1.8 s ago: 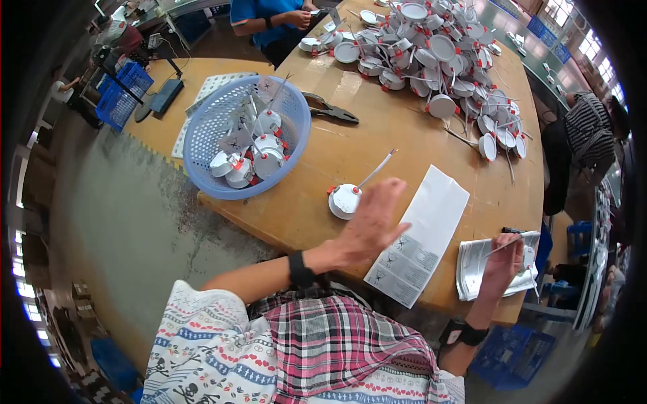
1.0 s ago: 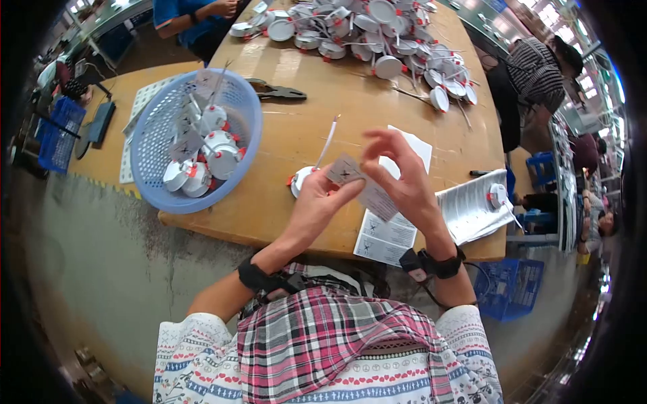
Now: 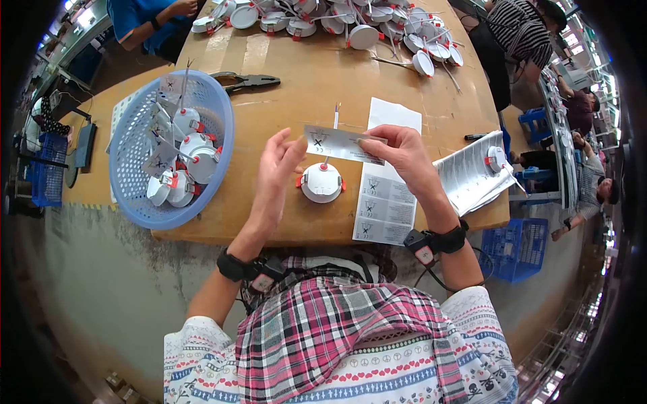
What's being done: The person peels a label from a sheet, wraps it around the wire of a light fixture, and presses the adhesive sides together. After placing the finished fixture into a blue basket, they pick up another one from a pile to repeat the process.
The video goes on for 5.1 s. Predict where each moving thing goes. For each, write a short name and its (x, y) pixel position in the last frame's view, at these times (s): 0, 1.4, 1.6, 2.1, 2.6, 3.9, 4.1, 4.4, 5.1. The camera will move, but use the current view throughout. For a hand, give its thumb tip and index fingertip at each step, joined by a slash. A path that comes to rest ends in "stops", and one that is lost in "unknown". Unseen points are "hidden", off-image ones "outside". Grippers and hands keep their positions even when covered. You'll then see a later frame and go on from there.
gray printed adhesive label: (344, 144) (337, 133) (337, 133) (336, 133) (337, 133) (348, 133) (341, 130) (340, 131) (332, 142)
left hand: (305, 145)/(296, 133) (318, 123)/(321, 126) (319, 122)/(321, 125) (319, 122)/(321, 125) (320, 122)/(324, 126) (342, 180)/(323, 147) (343, 181)/(322, 147) (338, 175)/(317, 145) (356, 130)/(366, 131)
right hand: (364, 143)/(361, 141) (355, 132)/(361, 116) (355, 131)/(362, 116) (355, 131)/(363, 116) (356, 133)/(364, 116) (349, 124)/(358, 131) (349, 132)/(358, 132) (350, 128)/(356, 123) (350, 144)/(356, 135)

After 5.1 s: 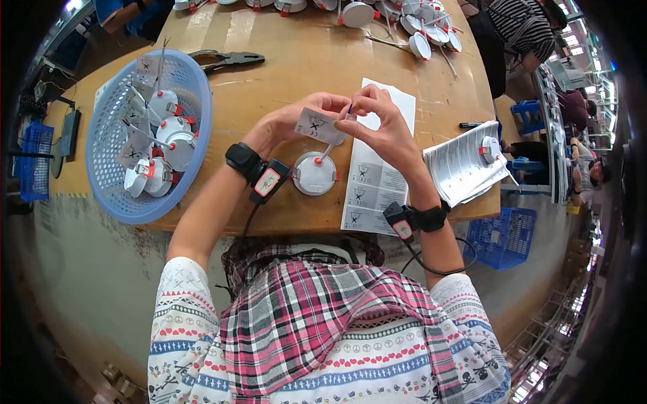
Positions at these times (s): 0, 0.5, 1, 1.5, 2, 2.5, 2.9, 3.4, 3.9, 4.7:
white round light fixture with wire and red clips: (314, 173) (315, 170) (315, 169) (315, 168) (316, 166) (320, 163) (321, 163) stops
gray printed adhesive label: (319, 126) (324, 117) (323, 113) (323, 112) (324, 110) (328, 109) stops
left hand: (346, 113)/(357, 115) (321, 106)/(326, 104) (314, 101)/(318, 102) (314, 100)/(316, 102) (311, 98)/(317, 100) (313, 97)/(321, 99) (314, 96)/(322, 98) unknown
right hand: (339, 128)/(346, 119) (341, 117)/(349, 117) (341, 117)/(345, 112) (342, 116)/(347, 112) (342, 115)/(346, 108) (345, 113)/(349, 106) (346, 112)/(350, 106) (346, 110)/(350, 107) (346, 111)/(349, 106) (347, 108)/(344, 114)

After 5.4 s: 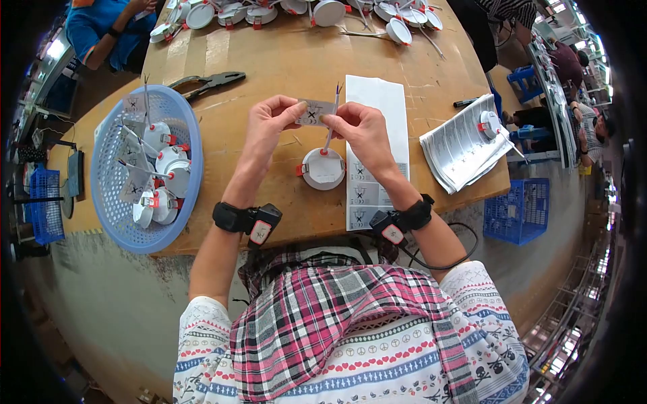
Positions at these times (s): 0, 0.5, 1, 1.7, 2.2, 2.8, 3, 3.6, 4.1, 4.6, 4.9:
white round light fixture with wire and red clips: (323, 169) (322, 170) (317, 172) (320, 173) (321, 170) (323, 167) (321, 170) (323, 172) (285, 126) (172, 154) (172, 154)
gray printed adhesive label: (315, 112) (317, 113) (316, 116) (326, 111) (325, 113) (324, 110) (322, 110) (325, 114) (296, 58) (197, 84) (156, 103)
left hand: (301, 104)/(303, 108) (304, 104)/(306, 102) (309, 111)/(311, 116) (318, 117)/(320, 124) (328, 156)/(308, 133) (336, 164)/(318, 141) (319, 123)/(316, 121) (314, 127)/(318, 124) (274, 175)/(275, 167) (277, 191)/(277, 183) (277, 191)/(278, 185)
right hand: (327, 118)/(329, 122) (329, 118)/(330, 123) (333, 111)/(331, 121) (328, 119)/(340, 130) (344, 110)/(340, 130) (334, 119)/(334, 130) (332, 119)/(331, 130) (335, 120)/(336, 134) (301, 68)/(301, 82) (201, 90)/(207, 87) (301, 60)/(298, 62)

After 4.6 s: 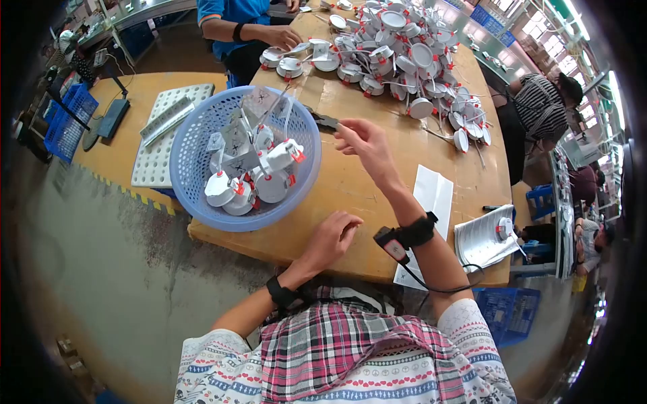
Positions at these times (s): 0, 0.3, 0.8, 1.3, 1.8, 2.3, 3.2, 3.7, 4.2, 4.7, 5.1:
gray printed adhesive label: (334, 119) (288, 110) stops
white round light fixture with wire and red clips: (421, 108) (421, 108) (420, 108) (405, 139) (371, 207) (373, 227) (374, 228) (372, 217) stops
left hand: (354, 228)/(357, 223) (355, 229)/(358, 225) (359, 224)/(362, 220) (376, 210)/(371, 194) (380, 228)/(378, 188) (370, 242)/(381, 210) (373, 244)/(379, 212) (370, 234)/(376, 198) (414, 250)/(403, 223) (409, 236)/(410, 232) (412, 225)/(414, 232)
right hand: (343, 126)/(339, 126) (405, 141)/(399, 141) (413, 113)/(427, 96) (424, 134)/(414, 134) (405, 186)/(391, 181) (410, 178)/(394, 191) (408, 183)/(389, 189) (416, 179)/(401, 184) (447, 212)/(437, 211) (436, 220)/(432, 218) (422, 234)/(425, 228)

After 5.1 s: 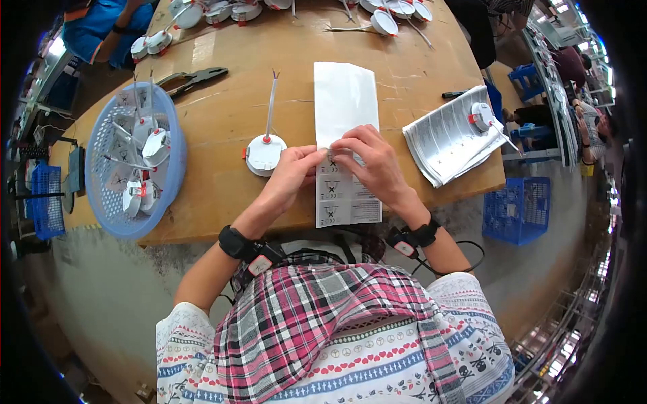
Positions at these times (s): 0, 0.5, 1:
right hand: (341, 157)/(341, 148) (345, 160)/(353, 154) (349, 161)/(358, 156)

